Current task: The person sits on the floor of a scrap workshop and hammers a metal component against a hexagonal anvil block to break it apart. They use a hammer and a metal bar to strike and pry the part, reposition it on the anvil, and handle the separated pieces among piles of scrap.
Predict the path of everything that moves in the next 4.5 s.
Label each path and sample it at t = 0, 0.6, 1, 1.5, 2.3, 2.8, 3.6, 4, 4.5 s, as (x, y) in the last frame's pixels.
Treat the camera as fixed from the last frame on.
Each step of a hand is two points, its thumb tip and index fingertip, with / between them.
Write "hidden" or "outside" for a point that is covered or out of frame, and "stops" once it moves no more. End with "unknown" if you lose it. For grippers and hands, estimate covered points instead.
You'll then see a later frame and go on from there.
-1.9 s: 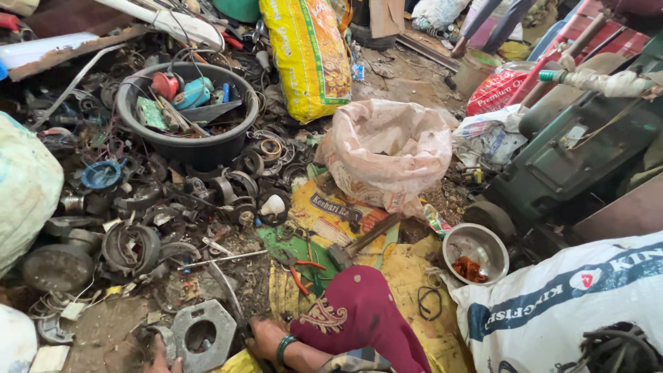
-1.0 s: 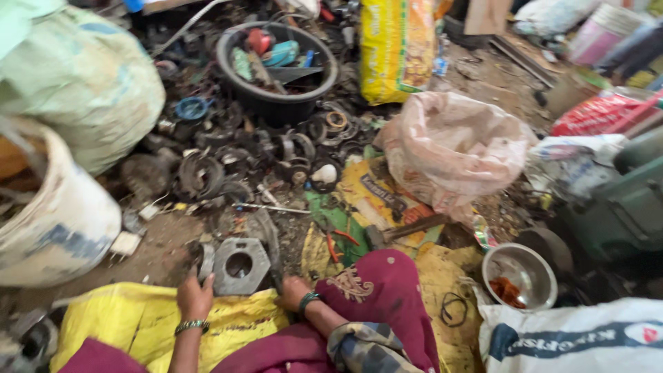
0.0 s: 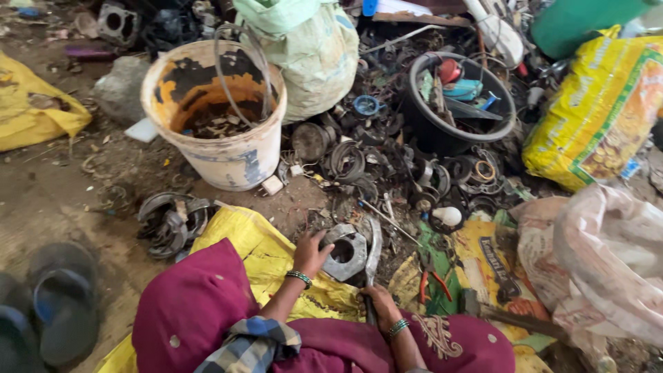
curved metal blade with dark handle: (374, 257) (375, 243) (358, 239) (390, 281) (376, 233) (371, 234) (430, 279) (433, 242) (411, 229)
left hand: (335, 245)/(326, 228) (330, 244)/(324, 227) (323, 249)/(318, 231) stops
right hand: (363, 287)/(361, 290) (359, 285)/(363, 283) (355, 287)/(363, 282) (359, 288)/(370, 280) (363, 281)/(372, 275) (362, 281)/(371, 277) (374, 284)/(380, 281) (381, 281)/(387, 281) (376, 279)/(386, 274)

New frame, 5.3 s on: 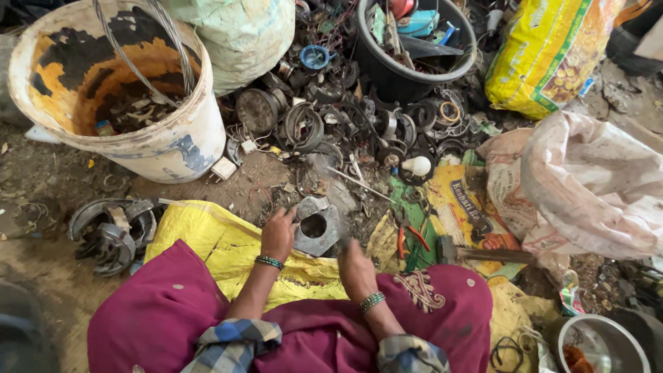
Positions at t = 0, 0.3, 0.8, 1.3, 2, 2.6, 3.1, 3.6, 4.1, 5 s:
curved metal blade with dark handle: (339, 202) (403, 189) (388, 187) (392, 184) (441, 218) (419, 243) (436, 223) (350, 222) (339, 224) (332, 222)
curved gray metal motor piece: (305, 207) (306, 207) (305, 205) (305, 205) (304, 206) (303, 206) (302, 207) (287, 211) (283, 211) (281, 209)
left hand: (298, 224)/(296, 207) (298, 222)/(298, 206) (298, 222)/(298, 205) (297, 222)/(295, 206) (296, 222)/(294, 207) (296, 223)/(294, 207) (293, 222)/(292, 207) (278, 227)/(273, 211) (271, 229)/(267, 210) (273, 226)/(268, 206)
right hand: (341, 248)/(346, 245) (369, 239)/(377, 237) (368, 241)/(379, 232) (374, 235)/(378, 236) (372, 244)/(375, 242) (357, 247)/(361, 245) (362, 246)/(369, 241) (331, 259)/(338, 262) (318, 263)/(328, 264) (315, 268)/(325, 263)

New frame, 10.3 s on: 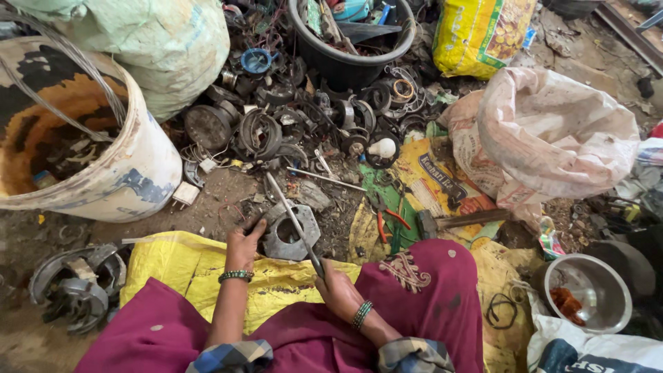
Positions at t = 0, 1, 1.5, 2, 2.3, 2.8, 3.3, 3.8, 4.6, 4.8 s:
curved metal blade with dark handle: (295, 221) (299, 216) (312, 203) (319, 210) (324, 202) (327, 199) (315, 198) (311, 205) (379, 191) (315, 222)
right hand: (314, 277)/(318, 261) (316, 269)/(325, 262) (322, 264)/(329, 255) (325, 263)/(331, 251) (330, 266)/(336, 255) (332, 261)/(336, 253) (327, 260)/(335, 258) (323, 260)/(332, 254) (346, 245)/(345, 244) (324, 263)/(330, 259)

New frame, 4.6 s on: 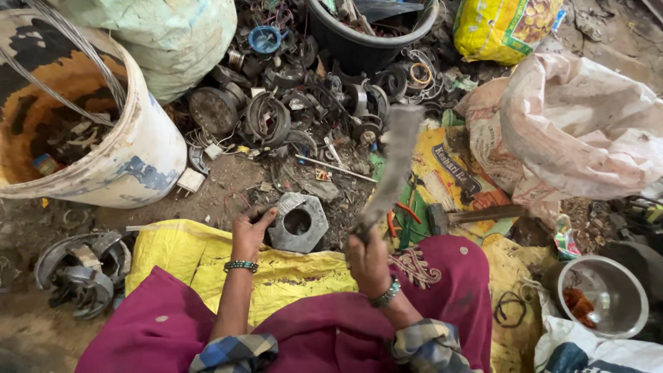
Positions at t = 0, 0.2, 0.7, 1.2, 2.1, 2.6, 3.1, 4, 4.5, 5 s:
curved metal blade with dark handle: (390, 181) (322, 210) (311, 194) (324, 193) (373, 199) (365, 179) (355, 182) (366, 189) (357, 188) (352, 185)
curved gray metal motor piece: (276, 208) (276, 206) (282, 209) (279, 207) (285, 210) (279, 207) (278, 208) (274, 199) (281, 204) (239, 206)
left hand: (275, 211)/(276, 209) (272, 209)/(271, 209) (279, 211)/(278, 209) (276, 209)/(274, 208) (283, 211)/(279, 212) (278, 208)/(276, 209) (275, 209)/(273, 211) (275, 194)/(274, 195) (289, 197)/(284, 196) (234, 182)/(244, 198)
right hand: (353, 237)/(352, 235) (329, 252)/(336, 248) (320, 250)/(330, 249) (329, 247)/(336, 243) (348, 251)/(349, 247) (351, 246)/(350, 246) (348, 243)/(348, 248) (357, 211)/(365, 216) (331, 215)/(343, 203) (327, 205)/(335, 198)

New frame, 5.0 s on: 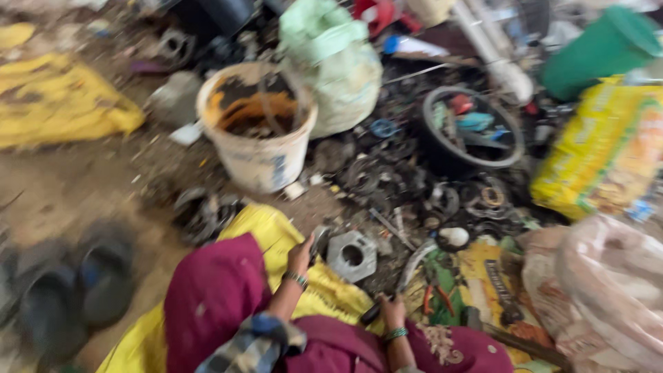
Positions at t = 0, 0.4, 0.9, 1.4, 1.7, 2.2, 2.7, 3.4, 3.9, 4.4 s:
curved metal blade with dark handle: (406, 274) (404, 271) (405, 279) (405, 279) (405, 280) (405, 281) (404, 288) stops
curved gray metal motor piece: (317, 240) (268, 211) (233, 219) stops
left hand: (316, 225)/(315, 241) (261, 208)/(268, 202) (260, 221)/(263, 214) (284, 236)/(281, 230) (293, 240)/(295, 240) (297, 246)/(298, 245) (346, 286)/(350, 279) (349, 304)/(343, 288) (354, 321)/(356, 295) (350, 314)/(335, 296)
right hand: (375, 282)/(384, 280) (374, 281)/(380, 276) (372, 291)/(381, 286) (371, 296)/(379, 290) (369, 299)/(378, 293) (367, 302)/(374, 297) (337, 315)/(344, 291) (324, 325)/(327, 306) (323, 328)/(325, 302) (327, 331)/(334, 298)

